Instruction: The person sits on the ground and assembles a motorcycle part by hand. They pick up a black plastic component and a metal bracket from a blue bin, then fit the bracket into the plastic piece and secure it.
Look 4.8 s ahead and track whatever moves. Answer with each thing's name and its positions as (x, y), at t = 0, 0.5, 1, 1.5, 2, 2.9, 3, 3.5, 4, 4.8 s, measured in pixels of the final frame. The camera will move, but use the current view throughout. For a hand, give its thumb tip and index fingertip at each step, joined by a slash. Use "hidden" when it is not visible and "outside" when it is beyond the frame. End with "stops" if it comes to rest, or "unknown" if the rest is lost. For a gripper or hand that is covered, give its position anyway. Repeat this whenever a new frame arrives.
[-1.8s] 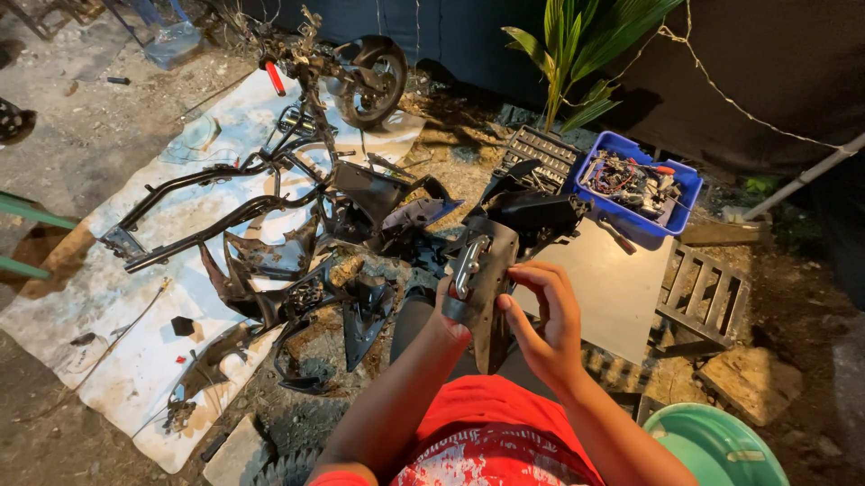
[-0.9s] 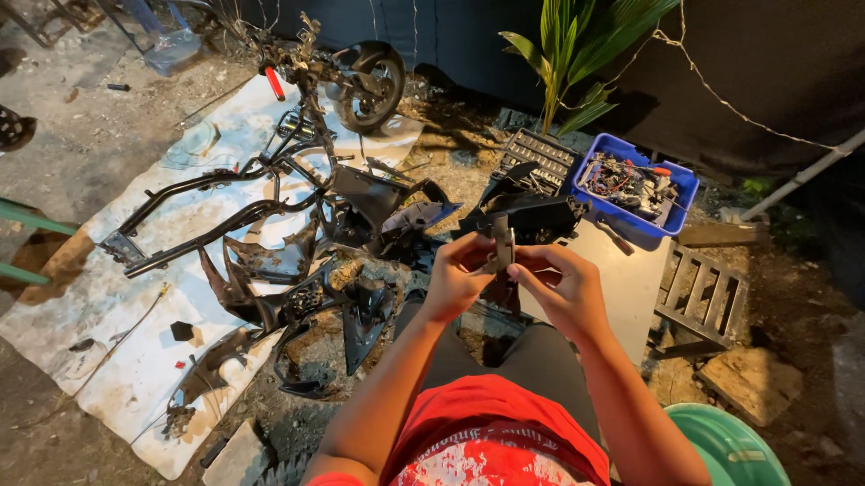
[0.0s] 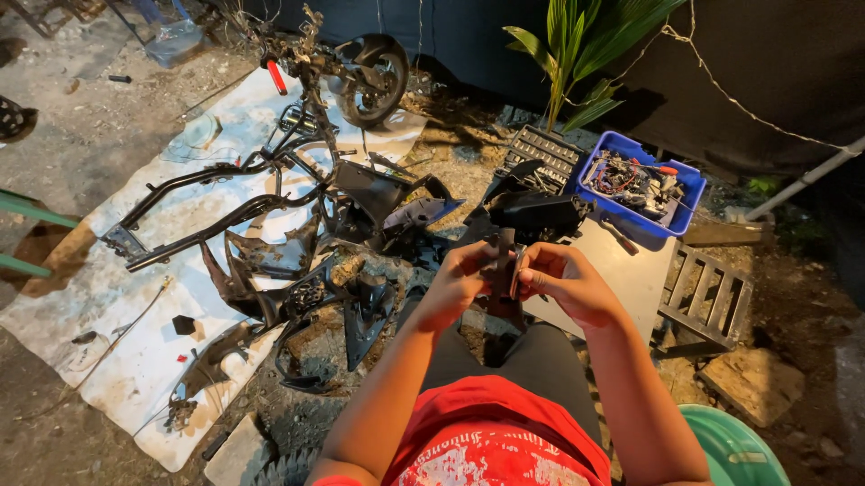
small metal bracket: (516, 274) (531, 265) (512, 331) (548, 279) (545, 277) (543, 278) (543, 279) (559, 278) (555, 276) (534, 283)
left hand: (487, 283)/(502, 256) (502, 268)/(507, 251) (487, 259)/(491, 245) (474, 260)/(478, 245) (474, 260)/(480, 244) (499, 268)/(504, 252) (501, 267)/(506, 252) (487, 264)/(495, 246) (458, 249)/(469, 232) (478, 265)/(482, 249)
right hand: (523, 275)/(523, 273) (539, 267)/(533, 263) (516, 339)/(513, 332) (564, 282)/(557, 276) (559, 280)/(555, 271) (553, 274)/(547, 272) (552, 275)/(548, 272) (562, 276)/(558, 270) (571, 277)/(563, 268) (547, 283)/(543, 281)

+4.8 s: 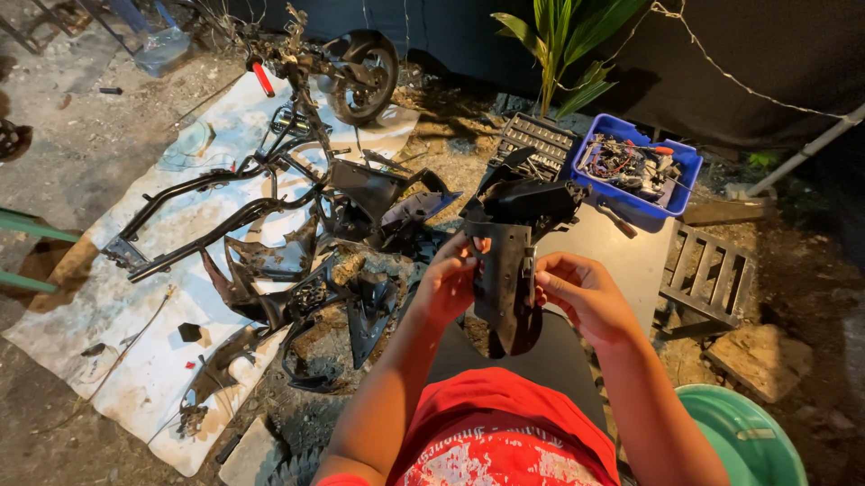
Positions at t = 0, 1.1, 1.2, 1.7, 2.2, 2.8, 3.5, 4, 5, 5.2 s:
black plastic cover panel: (506, 281) (509, 259) (509, 259) (514, 264) (516, 268) (519, 284) (550, 280) (565, 277) stops
small metal bracket: (528, 277) (529, 264) (530, 265) (531, 267) (534, 268) (532, 280) (560, 277) stops
left hand: (472, 262)/(475, 245) (505, 256)/(516, 246) (505, 256)/(516, 246) (509, 259)/(520, 249) (501, 265)/(521, 256) (513, 291)/(520, 272) (552, 282)/(553, 281) (556, 279)/(575, 268) (556, 279)/(563, 268) (551, 281)/(558, 273)
right hand: (541, 277)/(538, 275) (537, 265)/(534, 265) (539, 266)/(535, 264) (540, 267)/(534, 264) (542, 268)/(537, 266) (539, 285)/(536, 279) (561, 286)/(575, 266) (589, 254)/(600, 216) (573, 272)/(570, 267) (570, 274)/(569, 269)

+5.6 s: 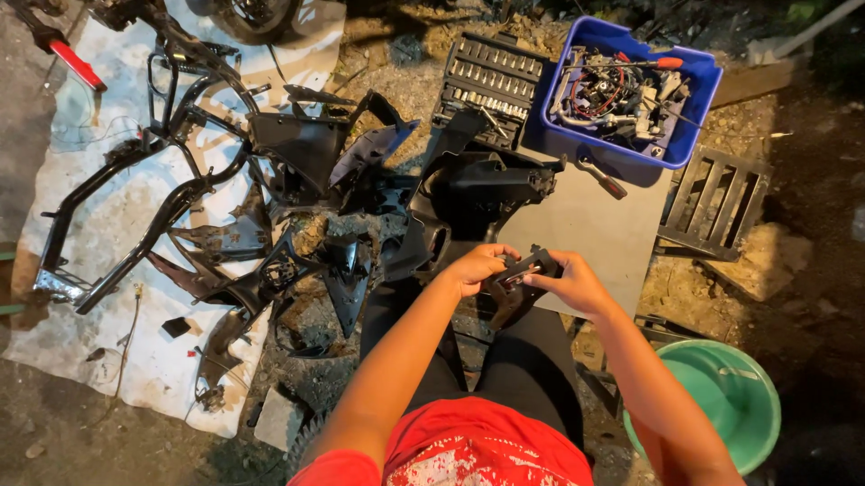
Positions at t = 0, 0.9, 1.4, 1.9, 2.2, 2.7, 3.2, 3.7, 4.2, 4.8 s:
black plastic cover panel: (518, 283) (528, 225) (509, 207) (512, 204) (532, 224) (561, 281) (527, 342) (514, 360) (515, 359) (516, 326)
small metal bracket: (520, 273) hidden hidden hidden hidden hidden (529, 358) hidden hidden (538, 361)
left hand: (510, 270)/(519, 260) (506, 219)/(515, 214) (509, 223)/(502, 211) (508, 220)/(500, 213) (526, 235)/(516, 227) (535, 277)/(550, 270) (516, 340)/(517, 335) (516, 344)/(512, 344) (526, 327)/(526, 321) (518, 321)/(514, 313)
right hand: (527, 279)/(526, 269) (535, 229)/(536, 220) (520, 211)/(521, 196) (523, 205)/(524, 192) (539, 229)/(541, 222) (568, 288)/(579, 249) (556, 354)/(544, 357) (551, 393)/(535, 390) (554, 400)/(552, 394) (543, 377)/(537, 332)

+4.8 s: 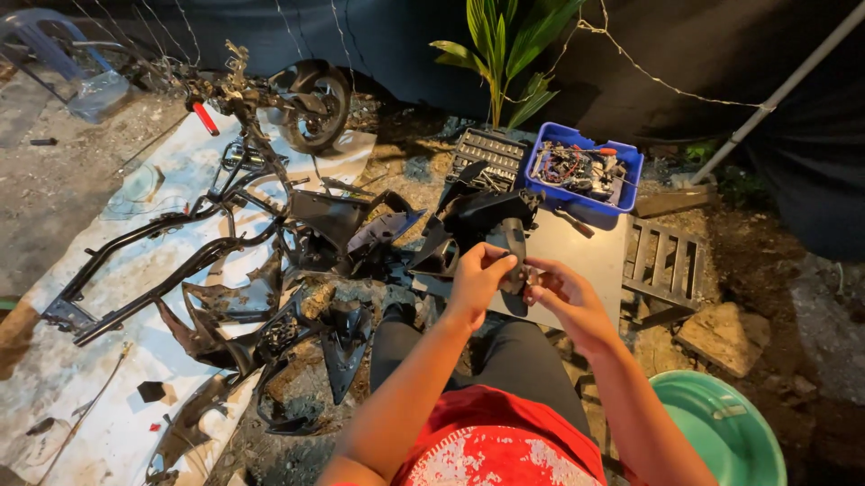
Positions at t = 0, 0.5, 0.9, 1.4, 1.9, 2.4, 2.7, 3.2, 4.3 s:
black plastic cover panel: (511, 266) (537, 260) (529, 313) (532, 317) (524, 292) (529, 314) (518, 314) stops
small metal bracket: (527, 282) (566, 286) (562, 327) (574, 300) (616, 267) (549, 280) (549, 279) (544, 284) (528, 287)
left hand: (512, 258)/(509, 257) (528, 285)/(545, 271) (537, 305)/(558, 257) (523, 282)/(530, 279) (503, 264)/(505, 276) (504, 276)/(508, 286) (499, 277)/(510, 287) (498, 277)/(512, 285) (490, 284)/(509, 281)
right hand: (531, 290)/(526, 262) (582, 294)/(568, 285) (585, 334)/(560, 315) (588, 308)/(558, 289) (633, 269)/(623, 255) (563, 285)/(554, 275) (565, 281)/(556, 274) (562, 281)/(554, 276) (532, 296)/(528, 286)

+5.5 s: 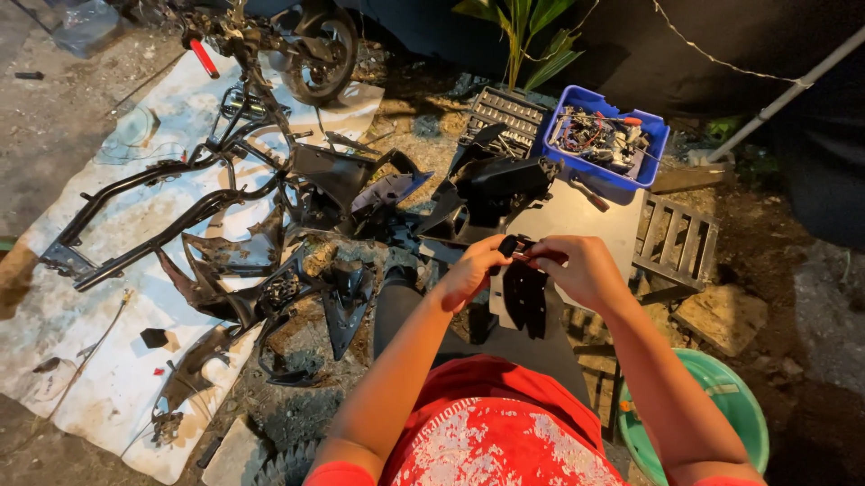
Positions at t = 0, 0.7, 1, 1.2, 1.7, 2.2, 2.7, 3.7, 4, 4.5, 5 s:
left hand: (507, 258)/(528, 247) (514, 256)/(515, 242) (511, 251)/(509, 240) stops
right hand: (538, 263)/(530, 252) (527, 252)/(559, 216) (557, 244)/(546, 235) (539, 257)/(536, 247) (540, 250)/(534, 245) (539, 250)/(532, 247) (535, 252)/(529, 233) (534, 255)/(530, 244) stops

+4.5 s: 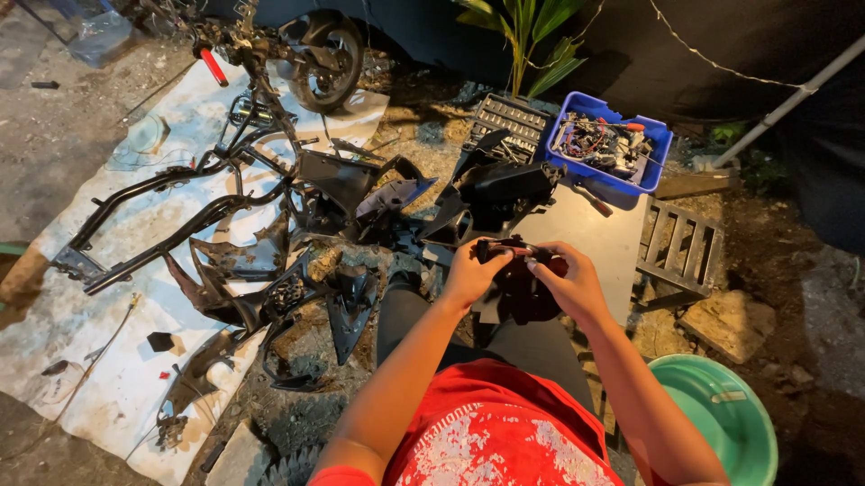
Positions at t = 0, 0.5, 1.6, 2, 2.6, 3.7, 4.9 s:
black plastic cover panel: (523, 281) (525, 283) (519, 282) (520, 284) (515, 284) (509, 286) (510, 293)
small metal bracket: (515, 250) (513, 250) (507, 244) (507, 249) (508, 248) (509, 250) (523, 274)
left hand: (509, 254)/(508, 249) (510, 252)/(508, 249) (507, 251)/(506, 249) (507, 256)/(505, 249) (510, 253)/(513, 252) (493, 236)/(513, 240) (517, 278)/(523, 266)
right hand: (533, 265)/(533, 252) (532, 265)/(534, 251) (525, 262)/(524, 244) (524, 264)/(523, 250) (523, 261)/(524, 245) (522, 262)/(524, 243) (530, 286)/(531, 270)

